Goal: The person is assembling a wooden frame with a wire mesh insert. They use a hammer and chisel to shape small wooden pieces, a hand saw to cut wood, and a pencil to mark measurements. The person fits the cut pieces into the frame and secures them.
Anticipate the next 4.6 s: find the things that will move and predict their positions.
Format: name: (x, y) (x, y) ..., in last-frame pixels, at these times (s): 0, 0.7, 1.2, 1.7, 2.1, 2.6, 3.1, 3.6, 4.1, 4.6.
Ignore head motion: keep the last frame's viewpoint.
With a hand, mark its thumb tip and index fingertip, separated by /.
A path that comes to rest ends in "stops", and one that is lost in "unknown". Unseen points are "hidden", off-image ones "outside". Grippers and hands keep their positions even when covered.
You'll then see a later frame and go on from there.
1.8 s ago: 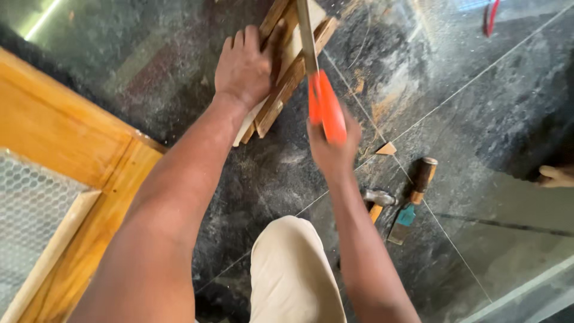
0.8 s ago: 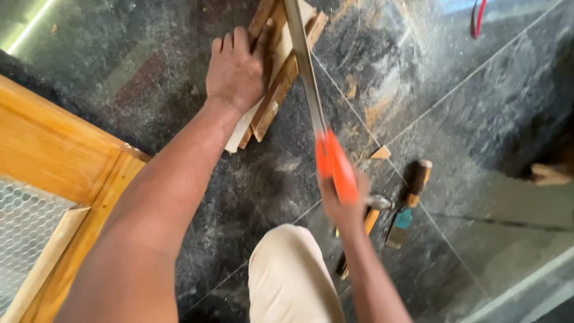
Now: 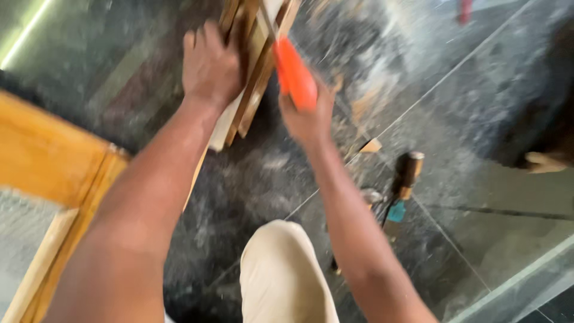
hand saw with orange handle: (272, 27) (293, 101) (289, 89) (288, 78) (337, 89) (363, 133) (365, 107) stops
thin wooden trim strip: (199, 166) (194, 156) (190, 165) (199, 161) (217, 32) (152, 186) outside outside (0, 255) outside
wooden miter box: (248, 65) (243, 69) (242, 69) (241, 66) (243, 63) (226, 55) stops
left hand: (235, 52)/(240, 16) (224, 52)/(232, 17) (227, 50)/(232, 22) (224, 50)/(228, 23) (230, 52)/(221, 27) (137, 190)/(139, 183) outside outside outside outside
right hand: (294, 104)/(305, 81) (312, 156)/(317, 135) (311, 157)/(315, 135) (305, 138)/(309, 114) (327, 175)/(346, 157) (334, 236)/(349, 203) outside (53, 285)/(13, 270) (64, 274)/(26, 255) (71, 271)/(32, 251)

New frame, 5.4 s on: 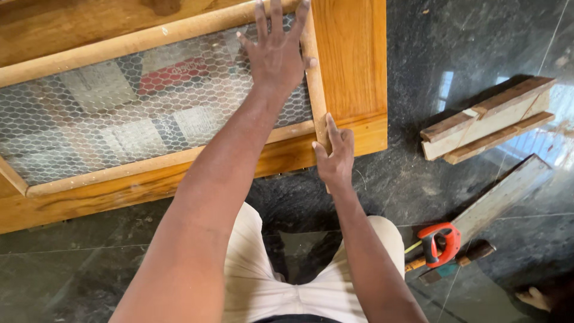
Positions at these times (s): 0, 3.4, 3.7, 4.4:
thin wooden trim strip: (317, 94) hidden hidden (324, 75)
yellow pencil: (413, 247) (330, 132) (331, 133) (348, 145)
right hand: (316, 145)/(331, 115) (326, 110)/(327, 109) (326, 108)/(329, 109) (337, 122)/(347, 116)

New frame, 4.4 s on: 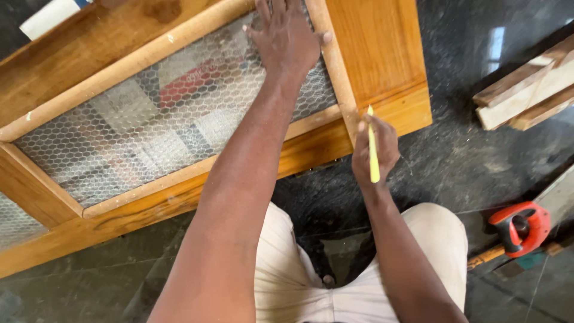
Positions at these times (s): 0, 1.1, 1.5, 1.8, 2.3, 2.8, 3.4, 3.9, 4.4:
thin wooden trim strip: (337, 72) (340, 67) (342, 70) (340, 71) (339, 73) (341, 79) (351, 275) outside outside
yellow pencil: (372, 146) (359, 150) (359, 150) (359, 150) (359, 150) (364, 152) outside outside outside
left hand: (328, 38)/outside (327, 36)/outside (326, 37)/outside (326, 38)/outside (323, 38)/outside (324, 39)/outside (344, 283)/(338, 251) outside outside
right hand: (357, 123)/(368, 114) (350, 134)/(357, 119) (352, 133)/(359, 119) (352, 133)/(359, 120) (350, 133)/(357, 121) (355, 138)/(365, 124) outside/(414, 305) outside outside

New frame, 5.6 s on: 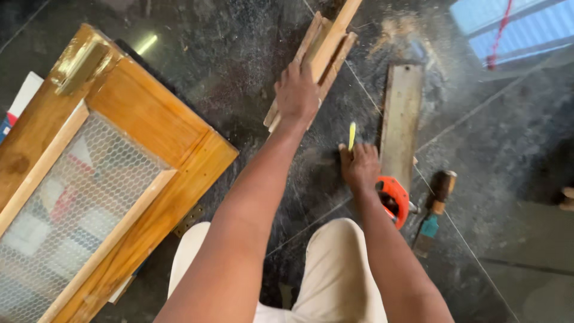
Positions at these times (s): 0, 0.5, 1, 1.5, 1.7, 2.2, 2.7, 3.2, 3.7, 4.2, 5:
hand saw with orange handle: (399, 144) (399, 144) (399, 144) (399, 144) (399, 144) (399, 144) (404, 131) (415, 141) (318, 97) (323, 110) (324, 113)
thin wooden trim strip: (330, 47) (323, 20) (322, 6) (322, 3) (318, 9) (314, 14) (309, 23) (305, 62) (295, 74) stops
yellow pencil: (352, 139) (338, 119) (338, 116) (343, 119) stops
wooden miter box: (316, 74) (316, 74) (316, 74) (316, 74) (316, 74) (316, 74) (316, 74) (316, 74) (316, 74) (316, 74) (298, 103)
left hand: (313, 87)/(305, 65) (309, 62)/(310, 34) (301, 62)/(299, 43) (299, 64)/(301, 38) (298, 63)/(300, 38) (299, 59)/(298, 35) (302, 62)/(300, 39) (286, 103)/(286, 84) (288, 100)/(288, 82) (285, 100)/(289, 78) (284, 97)/(289, 73)
right hand: (342, 150)/(352, 155) (340, 129)/(350, 127) (337, 125)/(350, 122) outside outside (346, 6)/outside (393, 204)/(392, 189) (394, 224)/(403, 209) (329, 158)/(340, 132) (330, 175)/(339, 150) (331, 176)/(334, 158)

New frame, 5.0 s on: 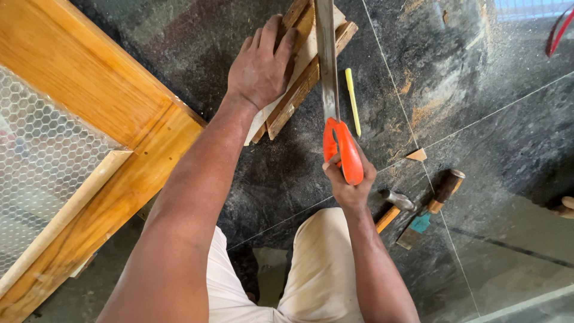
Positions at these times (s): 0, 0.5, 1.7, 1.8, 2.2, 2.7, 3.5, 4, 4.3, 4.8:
hand saw with orange handle: (329, 85) (326, 82) (327, 81) (329, 93) (330, 87) (327, 50) (333, 62) (325, 65) (326, 81) (330, 50)
thin wooden trim strip: (303, 27) (302, 25) (299, 8) (299, 16) (296, 7) (295, 11) hidden hidden hidden hidden
wooden miter box: (298, 67) (298, 64) (293, 56) (293, 61) (291, 55) (289, 53) (284, 48) (281, 44) (283, 40) (282, 39)
left hand: (282, 59)/(291, 27) (283, 57)/(292, 23) (282, 44)/(296, 9) (280, 43)/(295, 7) (280, 37)/outside (278, 39)/(295, 2) (277, 13)/outside (269, 12)/outside (264, 19)/outside (267, 22)/outside
right hand: (329, 162)/(336, 143) (325, 158)/(339, 135) (335, 147)/(345, 123) (333, 144)/(345, 124) (341, 139)/(349, 110) (333, 122)/(344, 100) (342, 137)/(348, 118) (338, 144)/(347, 123) (336, 141)/(346, 116) (333, 103)/(344, 91)

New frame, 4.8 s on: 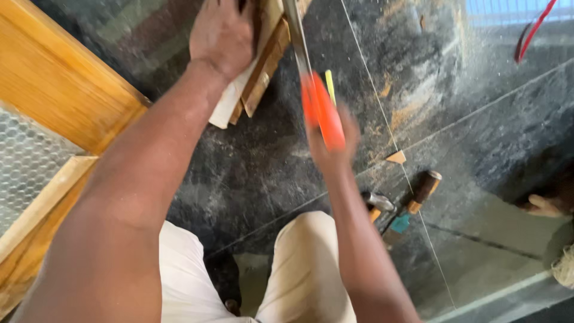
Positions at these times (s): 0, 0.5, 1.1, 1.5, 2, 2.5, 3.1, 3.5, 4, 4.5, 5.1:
hand saw with orange handle: (302, 54) (298, 10) (301, 89) (294, 67) (300, 88) (294, 17) (303, 55) (272, 1) (267, 14) (280, 65) outside
thin wooden trim strip: hidden hidden (248, 1) outside outside hidden hidden hidden outside outside hidden
wooden miter box: (258, 47) (256, 45) (256, 50) (250, 45) (252, 50) (247, 42) (236, 27) (239, 30) (239, 36) (234, 43) (230, 32)
left hand: (242, 30)/outside (245, 27)/outside (237, 21)/outside (235, 19)/outside (237, 23)/outside (239, 25)/(241, 4) outside (218, 2)/outside (222, 2)/outside (213, 11)/outside outside
right hand: (310, 105)/(319, 93) (305, 84)/(311, 69) (321, 131)/(319, 113) (310, 123)/(318, 98) (312, 132)/(317, 112) (310, 82)/(311, 57) (339, 135)/(348, 113) (300, 81)/(303, 49) (295, 89)/(297, 69) (299, 111)/(306, 86) (285, 59)/(285, 34)

